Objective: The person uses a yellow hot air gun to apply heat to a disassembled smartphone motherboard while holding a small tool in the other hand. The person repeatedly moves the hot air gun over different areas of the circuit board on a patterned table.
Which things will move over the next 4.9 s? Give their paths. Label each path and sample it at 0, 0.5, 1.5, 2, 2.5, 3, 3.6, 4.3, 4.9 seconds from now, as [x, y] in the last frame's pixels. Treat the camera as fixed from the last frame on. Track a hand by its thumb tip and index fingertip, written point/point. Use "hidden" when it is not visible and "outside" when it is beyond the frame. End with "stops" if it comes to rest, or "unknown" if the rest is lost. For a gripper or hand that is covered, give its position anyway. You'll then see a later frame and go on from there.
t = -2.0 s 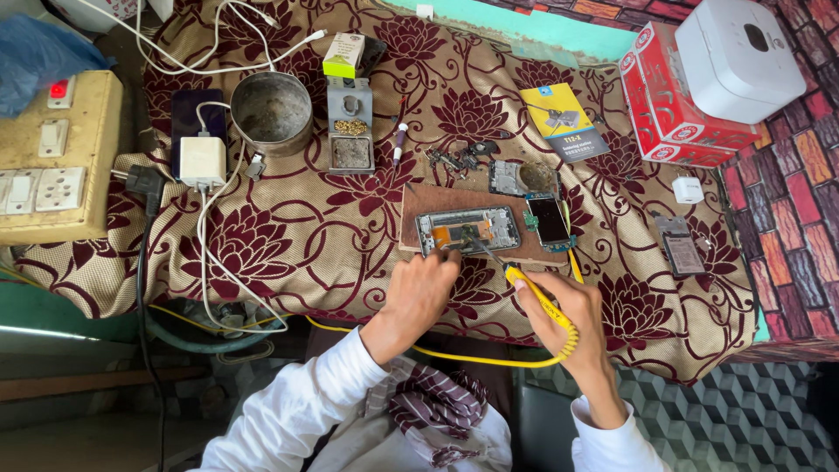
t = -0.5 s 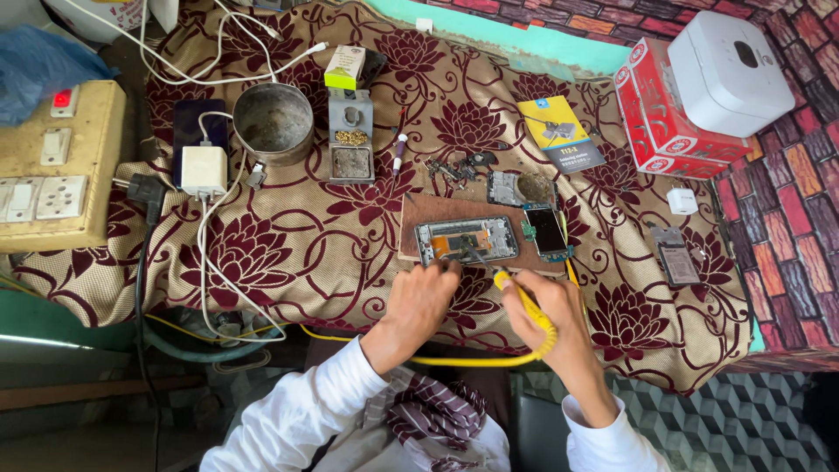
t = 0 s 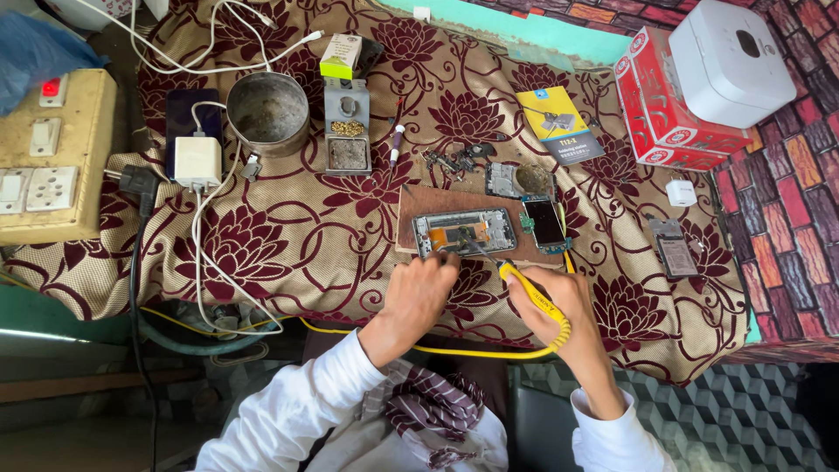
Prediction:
yellow soldering iron: [516, 279] [507, 285] [526, 278] [515, 283] [504, 286] [512, 279] [515, 272] [565, 237] [569, 200]
right hand: [511, 279]/[512, 279] [499, 289]/[503, 286] [529, 275]/[523, 270] [515, 279]/[516, 274] [502, 291]/[501, 281] [512, 277]/[510, 274] [509, 273]/[511, 271] [566, 235]/[560, 237] [568, 194]/[564, 198]

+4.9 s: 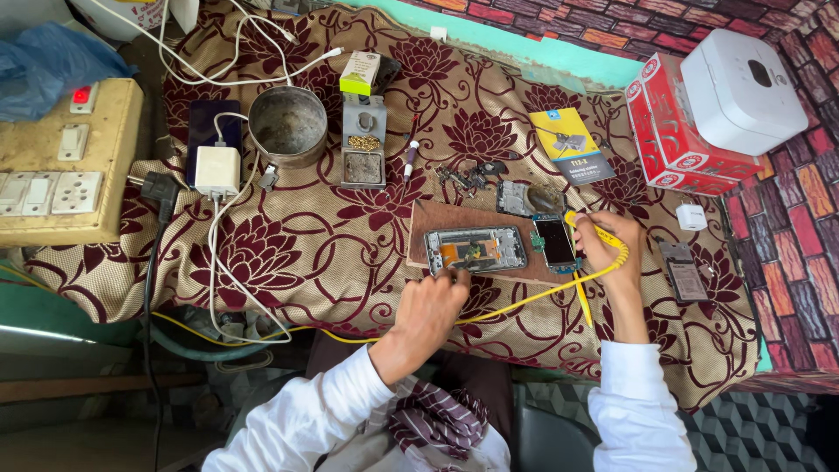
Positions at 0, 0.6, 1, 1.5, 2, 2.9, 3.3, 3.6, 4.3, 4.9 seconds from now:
yellow soldering iron: [581, 223] [587, 227] [595, 229] [583, 258] [544, 293] [546, 296] [545, 297] [548, 296] [542, 294] [534, 293]
right hand: [580, 218]/[576, 221] [587, 221]/[584, 222] [595, 224]/[594, 225] [584, 256]/[579, 255] [547, 296]/[542, 286] [548, 295]/[543, 301] [549, 297]/[541, 302] [549, 296]/[541, 297] [545, 290]/[542, 309] [531, 297]/[531, 293]

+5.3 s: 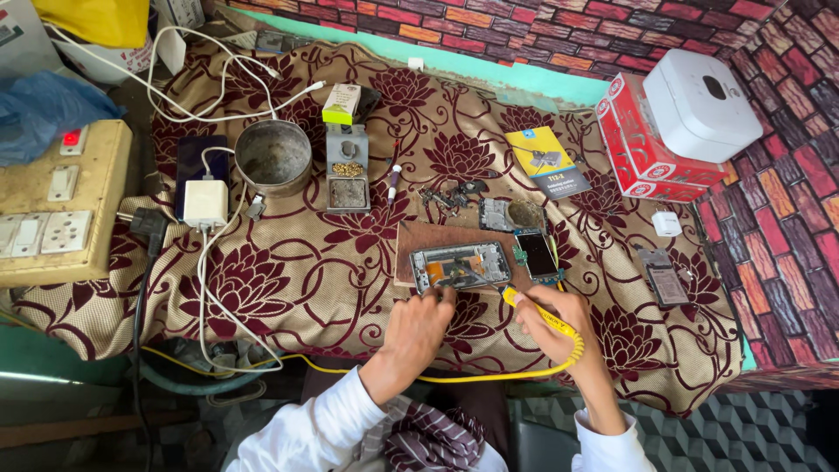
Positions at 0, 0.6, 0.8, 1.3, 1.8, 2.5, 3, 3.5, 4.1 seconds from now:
yellow soldering iron: [519, 303] [538, 307] [534, 307] [536, 302] [530, 289] [533, 301] [529, 303] [507, 312] [512, 300]
right hand: [518, 301]/[521, 317] [543, 307]/[532, 307] [537, 307]/[529, 310] [541, 299]/[531, 306] [529, 296]/[524, 293] [533, 303]/[529, 306] [528, 303]/[525, 311] [503, 317]/[503, 303] [510, 293]/[517, 307]

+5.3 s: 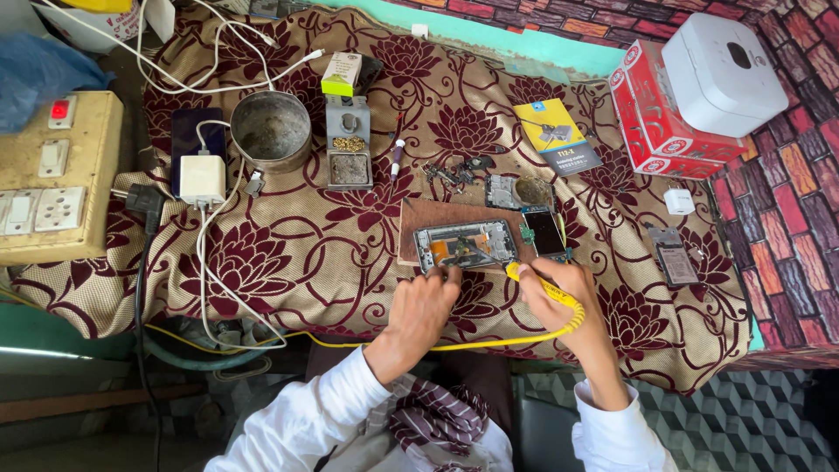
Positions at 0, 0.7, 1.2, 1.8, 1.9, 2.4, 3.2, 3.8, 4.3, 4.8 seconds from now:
yellow soldering iron: [523, 277] [513, 284] [516, 283] [514, 284] [515, 284] [513, 286] [529, 297] [527, 294] [542, 268] [529, 255]
right hand: [522, 269]/[529, 287] [506, 285]/[508, 282] [515, 278]/[519, 288] [507, 286]/[510, 284] [511, 286]/[511, 284] [508, 285]/[510, 287] [523, 308]/[529, 283] [531, 304]/[530, 288] [550, 272]/[540, 270] [534, 255]/[528, 265]

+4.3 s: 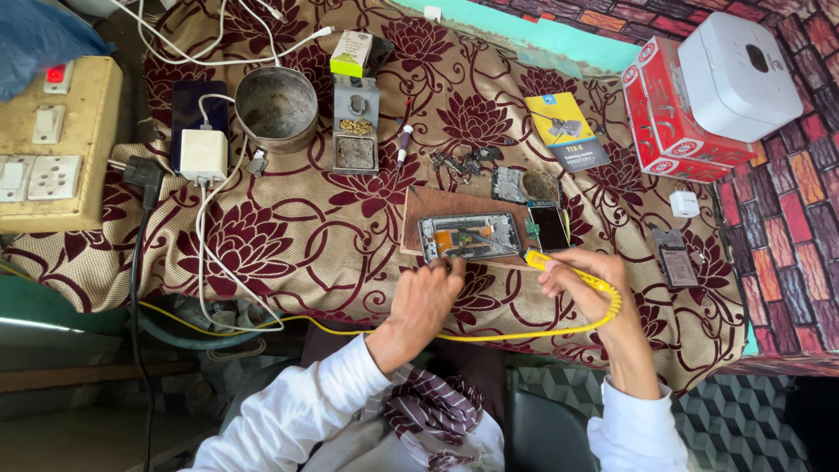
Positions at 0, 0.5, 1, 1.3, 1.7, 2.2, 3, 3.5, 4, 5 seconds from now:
yellow soldering iron: [547, 265] [535, 251] [540, 253] [545, 244] [546, 224] [540, 222] [536, 218] [543, 215] [551, 235] [545, 245]
right hand: [554, 269]/[544, 266] [539, 251]/[533, 261] [549, 254]/[541, 259] [557, 245]/[548, 250] [554, 221]/[548, 230] [549, 219]/[543, 230] [541, 221]/[541, 231] [548, 207]/[546, 227] [556, 230]/[554, 246] [554, 247]/[549, 257]

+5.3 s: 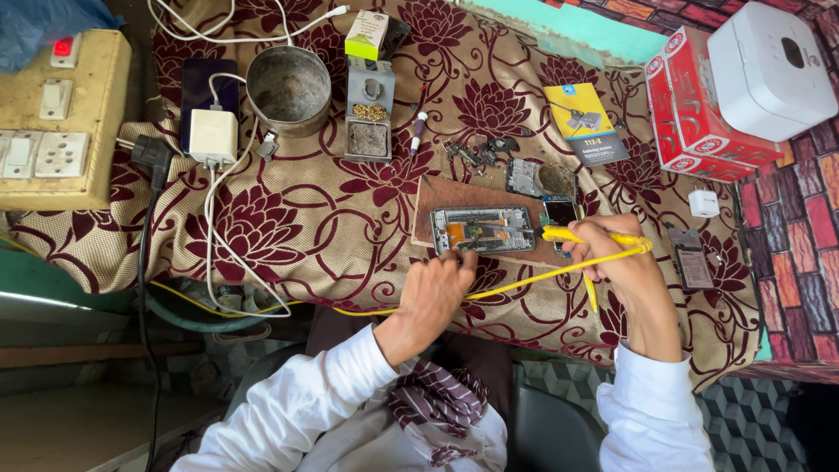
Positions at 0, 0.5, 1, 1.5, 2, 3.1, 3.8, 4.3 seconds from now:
yellow soldering iron: [561, 235] [558, 236] [569, 264] [554, 281] [557, 286] [558, 268] [560, 288] [552, 294]
left hand: [453, 275]/[463, 246] [451, 276]/[459, 248] [432, 257]/[451, 223] [426, 245]/[450, 219] [430, 247]/[451, 219] [422, 256]/[443, 219] [425, 258]/[441, 229] [432, 259]/[461, 227]
right hand: [577, 228]/[569, 247] [566, 234]/[563, 249] [579, 264]/[572, 277] [562, 284]/[556, 291] [563, 289]/[560, 298] [562, 272]/[556, 269] [564, 292]/[559, 288] [557, 299]/[551, 296]

